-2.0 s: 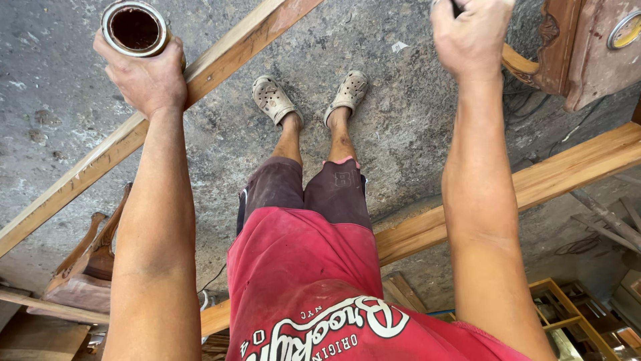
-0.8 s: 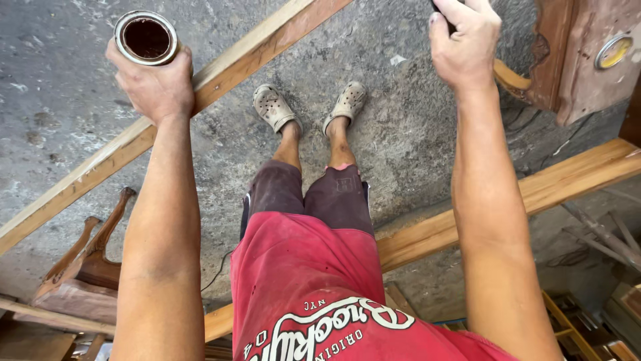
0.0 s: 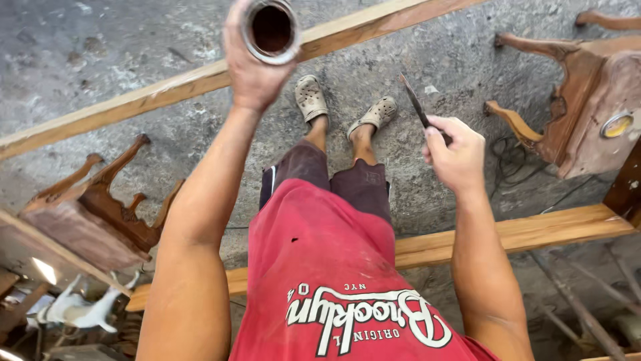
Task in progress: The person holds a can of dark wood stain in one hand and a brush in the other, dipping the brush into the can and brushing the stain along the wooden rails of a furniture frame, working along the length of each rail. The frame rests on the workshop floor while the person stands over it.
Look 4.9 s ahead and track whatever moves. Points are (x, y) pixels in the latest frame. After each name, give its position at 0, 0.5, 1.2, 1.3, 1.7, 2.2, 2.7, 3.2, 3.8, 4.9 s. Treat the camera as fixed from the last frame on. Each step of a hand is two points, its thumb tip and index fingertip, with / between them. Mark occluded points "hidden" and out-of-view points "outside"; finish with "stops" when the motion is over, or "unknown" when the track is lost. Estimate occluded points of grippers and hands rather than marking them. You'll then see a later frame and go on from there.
open can of dark wood stain: (270, 30) (312, 110) (367, 92) (390, 88) (423, 61) (258, 4) (243, 0) outside (247, 1) (247, 3)
thin black-handled applicator tool: (419, 108) (337, 124) (391, 101) (407, 103) (481, 78) (530, 40) (547, 36) (537, 23) (543, 23) (525, 21)
left hand: (297, 49)/(246, 3) (325, 125)/(294, 78) (381, 106)/(366, 62) (397, 102)/(389, 55) (423, 75)/(422, 21) (279, 18)/outside (264, 21)/outside (263, 25)/outside stops
right hand: (430, 128)/(426, 117) (373, 149)/(368, 140) (408, 115)/(405, 112) (424, 110)/(419, 102) (515, 80)/(508, 72) (538, 69)/(537, 60) (537, 39)/(544, 21) (533, 41)/(548, 19) (540, 40)/(548, 20) (532, 38)/(536, 20)

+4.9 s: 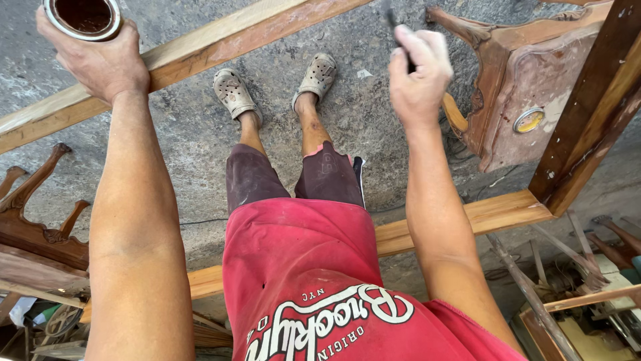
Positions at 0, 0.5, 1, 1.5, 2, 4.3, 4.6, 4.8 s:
open can of dark wood stain: (83, 15) (80, 17) (76, 13) (78, 18) (80, 17) (20, 67) (26, 64) (30, 62)
thin black-handled applicator tool: (396, 30) (430, 29) (397, 47) (429, 39) hidden (259, 79) (254, 80) (264, 91)
left hand: (122, 38)/(41, 9) (121, 38)/(42, 8) (119, 38)/(40, 9) (118, 38)/(39, 10) (119, 38)/(38, 8) (49, 56)/outside (66, 50)/(7, 45) (67, 52)/(7, 47)
right hand: (405, 50)/(406, 28) (423, 54)/(423, 33) (399, 68)/(407, 45) (423, 57)/(426, 36) (408, 57)/(406, 40) (270, 96)/(264, 77) (266, 102)/(263, 82) (266, 108)/(263, 89)

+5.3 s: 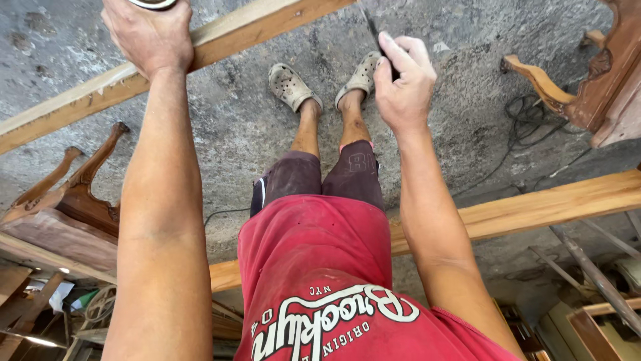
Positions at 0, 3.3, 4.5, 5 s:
thin black-handled applicator tool: (376, 34) (380, 33) (417, 26) (417, 28)
right hand: (392, 57)/(391, 33) (386, 63)/(384, 33) (418, 49)/(415, 23) (396, 60)/(393, 36)

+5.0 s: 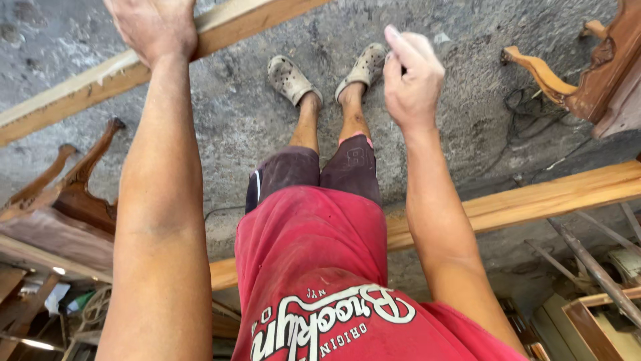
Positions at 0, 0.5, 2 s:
right hand: (403, 49)/(401, 25) (427, 36)/(430, 5) (414, 41)/(419, 7)

